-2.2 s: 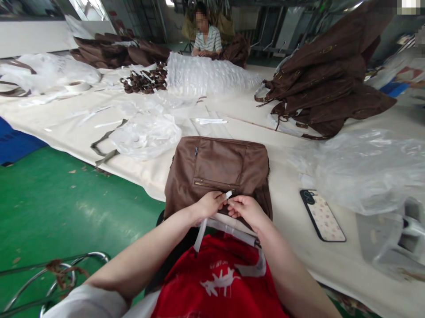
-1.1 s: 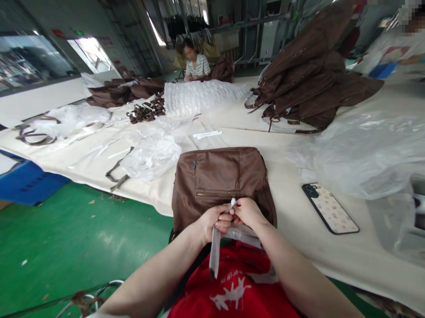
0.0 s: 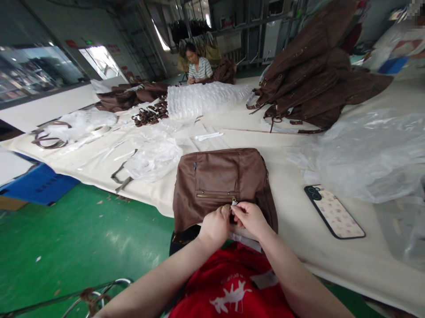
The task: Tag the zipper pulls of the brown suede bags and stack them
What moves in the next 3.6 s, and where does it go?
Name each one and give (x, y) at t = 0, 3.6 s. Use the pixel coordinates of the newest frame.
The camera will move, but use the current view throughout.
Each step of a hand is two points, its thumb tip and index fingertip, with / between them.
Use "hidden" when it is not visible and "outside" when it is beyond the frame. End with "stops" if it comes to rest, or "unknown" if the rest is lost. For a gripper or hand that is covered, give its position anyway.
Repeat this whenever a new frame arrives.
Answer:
right hand: (230, 207)/(233, 216) (281, 115)/(284, 115)

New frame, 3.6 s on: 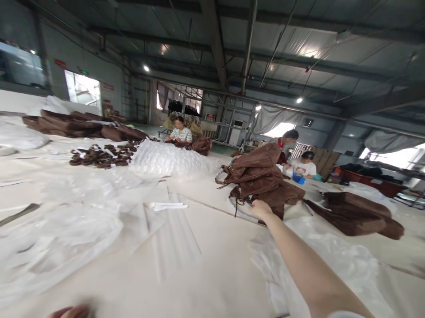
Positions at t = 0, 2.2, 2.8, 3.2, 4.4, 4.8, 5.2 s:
brown suede bag with drawstrings: hidden (253, 168) (261, 220) outside outside outside outside
right hand: (248, 207)/(250, 208) (254, 173)/(253, 176) unknown

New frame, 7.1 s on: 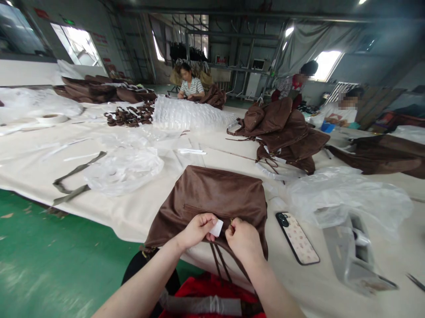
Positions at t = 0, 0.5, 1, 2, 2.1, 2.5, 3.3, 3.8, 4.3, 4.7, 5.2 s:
small white paper tag: (216, 228) (219, 227) (217, 228) (214, 219) (216, 224) (223, 227) (219, 219) (220, 219) (221, 222) stops
left hand: (219, 220)/(216, 230) (222, 221)/(218, 229) (220, 220)/(216, 230) (214, 212)/(211, 221) (217, 216)/(215, 224) (223, 221)/(223, 230) (225, 222)/(224, 227) (224, 221)/(223, 229) (220, 224)/(226, 226) (222, 228)/(227, 224) (221, 224)/(225, 225)

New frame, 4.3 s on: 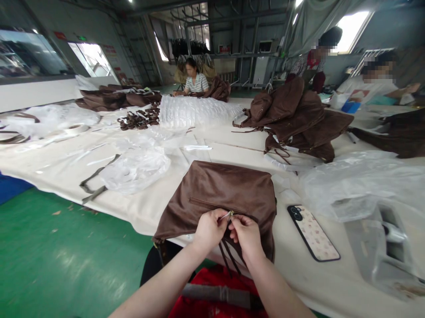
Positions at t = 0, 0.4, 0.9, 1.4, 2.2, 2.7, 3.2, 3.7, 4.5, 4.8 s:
piece of clear tape: hidden hidden hidden hidden hidden hidden hidden hidden outside (267, 228)
right hand: (231, 217)/(231, 221) (235, 218)/(230, 218) (231, 217)/(229, 228) (231, 217)/(229, 226) (231, 216)/(232, 227) (230, 217)/(230, 227) (312, 239)/(303, 233) outside/(419, 273) outside (269, 230)/(268, 237)

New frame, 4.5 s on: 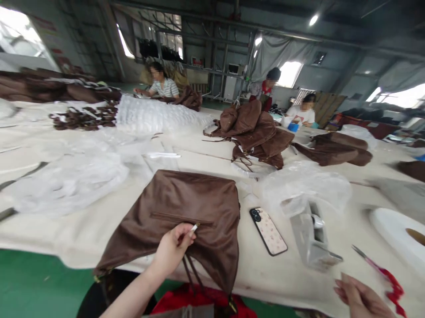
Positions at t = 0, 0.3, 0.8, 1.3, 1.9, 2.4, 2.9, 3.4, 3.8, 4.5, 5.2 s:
brown suede bag with drawstrings: (183, 219) (187, 215) (187, 211) (188, 211) (188, 212) (188, 212) (189, 213) (188, 213) (189, 213) (187, 213) (185, 217)
small white paper tag: (194, 229) (194, 229) (193, 229) (195, 233) (196, 234) (193, 234) (195, 234) (198, 234) (209, 232) (210, 224) hidden
piece of clear tape: (342, 276) (231, 233) (196, 232) hidden hidden hidden hidden hidden hidden hidden hidden
left hand: (194, 232)/(194, 234) (190, 233)/(193, 226) (189, 235)/(193, 226) (193, 235)/(197, 235) (192, 241)/(198, 235) (191, 238)/(190, 234) (188, 242)/(197, 232) (192, 231)/(196, 228) (204, 221)/(205, 221) (209, 225)/(205, 224) (203, 231)/(210, 206)
right hand: (337, 273)/(337, 276) (232, 235)/(231, 241) (195, 231)/(196, 237) (194, 234)/(193, 239) (198, 235)/(200, 241) (197, 234)/(194, 240) (196, 235)/(196, 245) (200, 240)/(198, 245) (210, 233)/(209, 236) (213, 228)/(216, 232) (211, 238)/(209, 241)

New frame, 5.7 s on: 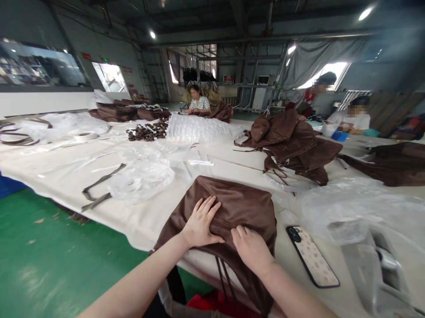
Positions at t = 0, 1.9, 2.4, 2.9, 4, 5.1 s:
brown suede bag with drawstrings: (222, 221) (228, 210) stops
long white wrapping strip: hidden hidden hidden (394, 253) outside outside

